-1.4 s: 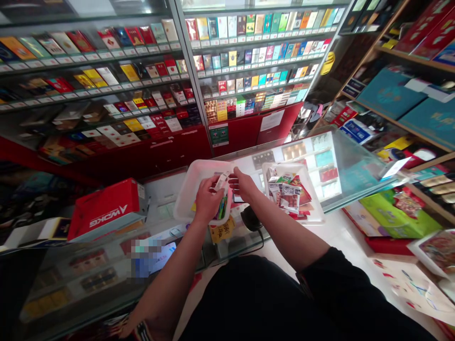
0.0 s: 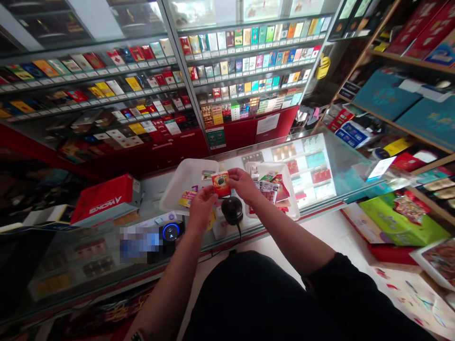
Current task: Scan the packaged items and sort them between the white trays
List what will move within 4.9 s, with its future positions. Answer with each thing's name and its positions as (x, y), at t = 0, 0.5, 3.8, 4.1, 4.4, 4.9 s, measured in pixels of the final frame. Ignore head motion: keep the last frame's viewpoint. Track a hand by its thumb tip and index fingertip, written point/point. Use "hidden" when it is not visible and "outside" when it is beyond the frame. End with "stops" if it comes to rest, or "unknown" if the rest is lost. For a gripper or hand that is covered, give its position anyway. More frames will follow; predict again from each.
orange snack packet: (221, 184) (216, 177) (246, 171) (257, 175) (268, 178) (263, 174)
left hand: (218, 193)/(215, 186) (212, 185)/(211, 179) (242, 180)/(242, 175) (261, 181)/(259, 177) (272, 183)/(267, 183) (262, 180)/(260, 178)
right hand: (224, 180)/(226, 174) (221, 181)/(220, 172) (254, 176)/(251, 176) unknown

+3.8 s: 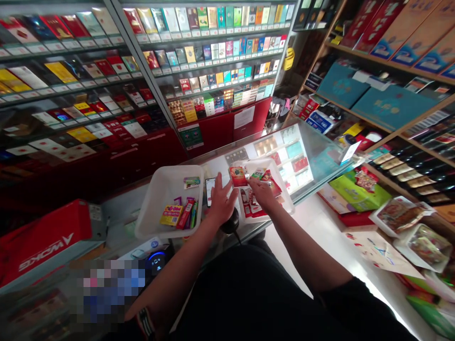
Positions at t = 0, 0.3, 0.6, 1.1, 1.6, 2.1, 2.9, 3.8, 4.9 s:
orange snack packet: (238, 175) (251, 177) (262, 179) (257, 175) hidden hidden hidden hidden hidden
slim green packet: hidden hidden hidden hidden hidden hidden hidden (184, 186) (206, 191)
left hand: (237, 188)/(234, 180) (258, 185)/(252, 179) (268, 184)/(260, 184) (258, 184)/(253, 180) (213, 186)/(212, 182) (187, 190)/(183, 183) (185, 183)/(188, 181) (184, 187)/(187, 184) (199, 197)/(201, 192)

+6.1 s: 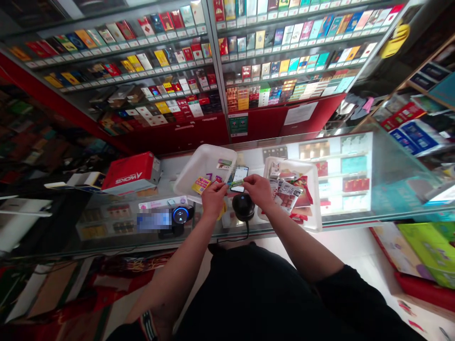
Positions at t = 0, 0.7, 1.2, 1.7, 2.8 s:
slim green packet: (237, 184) (236, 183) (238, 185) (236, 188) (286, 180)
left hand: (229, 184)/(228, 184) (228, 183)/(228, 184) (229, 188)/(230, 186) (226, 188)/(225, 185) (282, 206)/(281, 196)
right hand: (244, 183)/(243, 182) (246, 182)/(242, 182) (249, 185)/(243, 185) (246, 185)/(240, 187) (287, 180)/(282, 184)

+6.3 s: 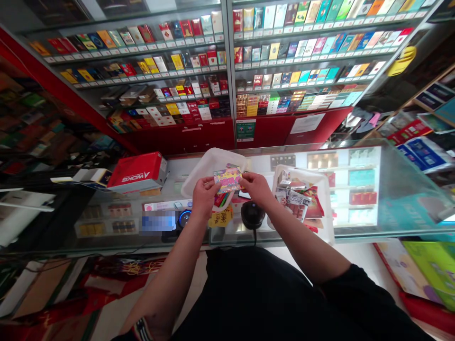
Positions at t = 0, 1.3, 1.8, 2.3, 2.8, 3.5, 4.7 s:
yellow and pink snack packet: (227, 179) (241, 187) (242, 182) (245, 182) (246, 183) (271, 179) (316, 229)
left hand: (222, 182)/(214, 179) (227, 183)/(227, 184) (233, 186)/(229, 182) (234, 185)/(233, 179) (240, 192)/(232, 182) (266, 193)/(258, 179) (319, 240)/(307, 228)
right hand: (238, 180)/(237, 178) (254, 184)/(246, 181) (254, 183)/(251, 180) (259, 184)/(251, 181) (258, 190)/(254, 182) (288, 181)/(278, 183) (339, 223)/(326, 224)

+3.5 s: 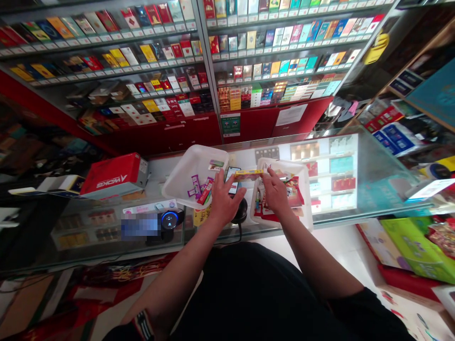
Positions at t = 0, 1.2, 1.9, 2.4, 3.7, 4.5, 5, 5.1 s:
yellow and pink snack packet: (247, 174) (294, 219) (286, 218) (279, 217) hidden hidden hidden hidden
red stick packet: (205, 192) (205, 192) (205, 192) (205, 192) (207, 191) (207, 186) (221, 188) (222, 188)
left hand: (244, 188)/(236, 175) (295, 229)/(286, 218) (234, 208)/(234, 197) (201, 195)/(202, 198) (200, 198)/(200, 198) (194, 186)/(195, 188) (203, 190)/(205, 188) (204, 190)/(207, 189)
right hand: (264, 174)/(257, 177) (315, 211)/(305, 213) (262, 182)/(260, 184) (209, 177)/(212, 178) (210, 184)/(210, 183) (219, 180)/(221, 182) (235, 181)/(232, 185) (236, 182)/(233, 185)

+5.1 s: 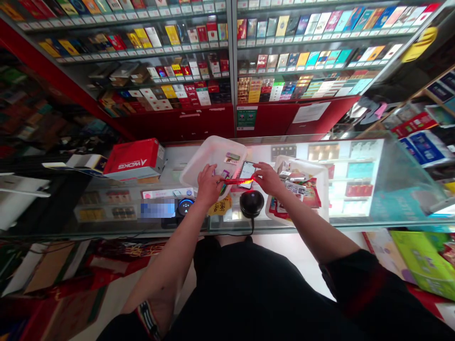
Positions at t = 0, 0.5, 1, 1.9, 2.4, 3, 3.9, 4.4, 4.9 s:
red stick packet: (238, 181) (240, 184) (254, 179) (301, 201) (293, 214) (293, 214) hidden hidden hidden
left hand: (222, 181)/(225, 181) (226, 182)/(228, 181) (240, 181)/(241, 181) (289, 211)/(287, 213) (290, 215)/(289, 215) (268, 205)/(269, 207) (207, 181)/(207, 180) unknown
right hand: (254, 177)/(251, 180) (259, 177)/(255, 179) (273, 175)/(269, 178) (319, 202)/(314, 203) (322, 211)/(317, 210) (289, 184)/(285, 186) (225, 164)/(224, 167) (212, 175)/(216, 177) unknown

